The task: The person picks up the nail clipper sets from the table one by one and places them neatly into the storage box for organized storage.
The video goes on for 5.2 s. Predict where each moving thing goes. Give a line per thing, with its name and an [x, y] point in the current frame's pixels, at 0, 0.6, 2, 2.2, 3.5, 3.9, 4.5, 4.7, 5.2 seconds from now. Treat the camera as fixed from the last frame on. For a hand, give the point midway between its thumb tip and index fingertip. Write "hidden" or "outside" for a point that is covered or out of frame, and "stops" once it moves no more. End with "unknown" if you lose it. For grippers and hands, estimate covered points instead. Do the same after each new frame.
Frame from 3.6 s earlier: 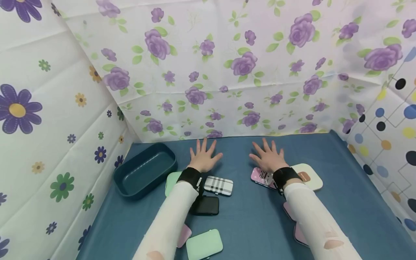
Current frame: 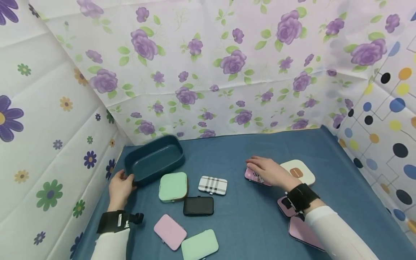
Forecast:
dark teal storage box: [155, 160] [180, 152] [220, 155] stops
left hand: [127, 171] [152, 160] [190, 157] stops
right hand: [243, 161] [238, 162] [249, 164] [255, 162] [295, 170] [295, 171] [295, 173] [294, 173] [292, 168]

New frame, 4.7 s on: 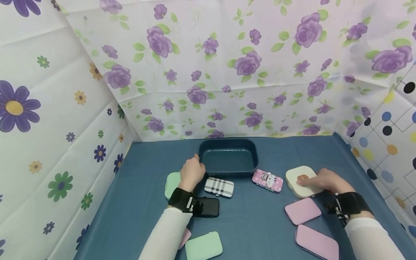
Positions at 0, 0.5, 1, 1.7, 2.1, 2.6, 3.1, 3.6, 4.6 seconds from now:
cream square case with brown label: [304, 181] [303, 181] [303, 179] [300, 175] [298, 167] [280, 154] [255, 150] [231, 151] [215, 154]
right hand: [304, 179] [302, 175] [302, 175] [300, 170] [296, 163] [282, 150] [261, 146] [239, 145] [223, 144]

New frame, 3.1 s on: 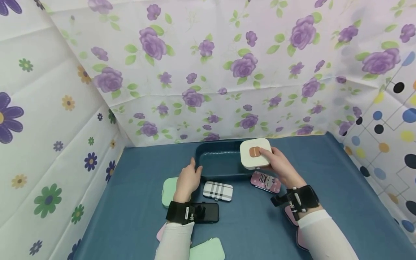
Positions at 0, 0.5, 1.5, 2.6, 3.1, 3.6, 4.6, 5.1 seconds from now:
cream square case with brown label: [255, 153] [232, 154] [217, 158] [211, 162] stops
right hand: [258, 147] [236, 147] [219, 147] [215, 154] stops

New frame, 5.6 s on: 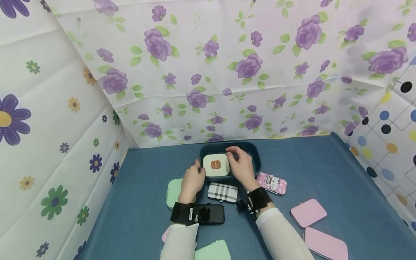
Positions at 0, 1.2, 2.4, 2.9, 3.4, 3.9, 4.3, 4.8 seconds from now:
mint green square case: [174, 193] [174, 193] [174, 193] [174, 193] [174, 193] [174, 193] [174, 193] [188, 191]
left hand: [199, 162] [199, 162] [199, 161] [199, 161] [192, 161] [165, 178] [167, 182] [174, 193]
right hand: [225, 150] [259, 155] [255, 168] stops

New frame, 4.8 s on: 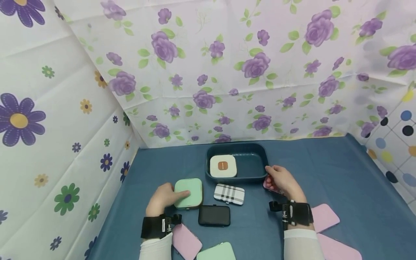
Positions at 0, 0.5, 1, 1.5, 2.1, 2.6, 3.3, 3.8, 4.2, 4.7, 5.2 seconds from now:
mint green square case: [188, 193] [189, 194] [189, 194] [189, 195] [188, 195] [190, 193] [187, 186] [190, 173] [207, 164] [226, 162] [238, 163]
left hand: [180, 193] [180, 192] [180, 192] [177, 190] [178, 194] [182, 189] [178, 177] [180, 167] [193, 158] [210, 155] [223, 154]

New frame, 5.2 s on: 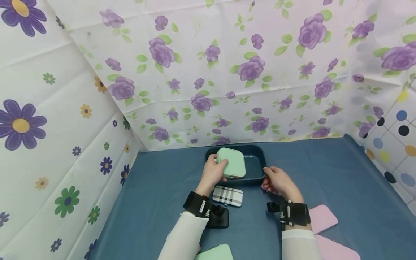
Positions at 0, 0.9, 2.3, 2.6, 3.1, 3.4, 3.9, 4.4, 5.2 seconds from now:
mint green square case: [231, 163] [243, 166] [250, 166] stops
left hand: [221, 156] [231, 158] [239, 167] [237, 170] [236, 170] [236, 170] [237, 162] [232, 155] [217, 158]

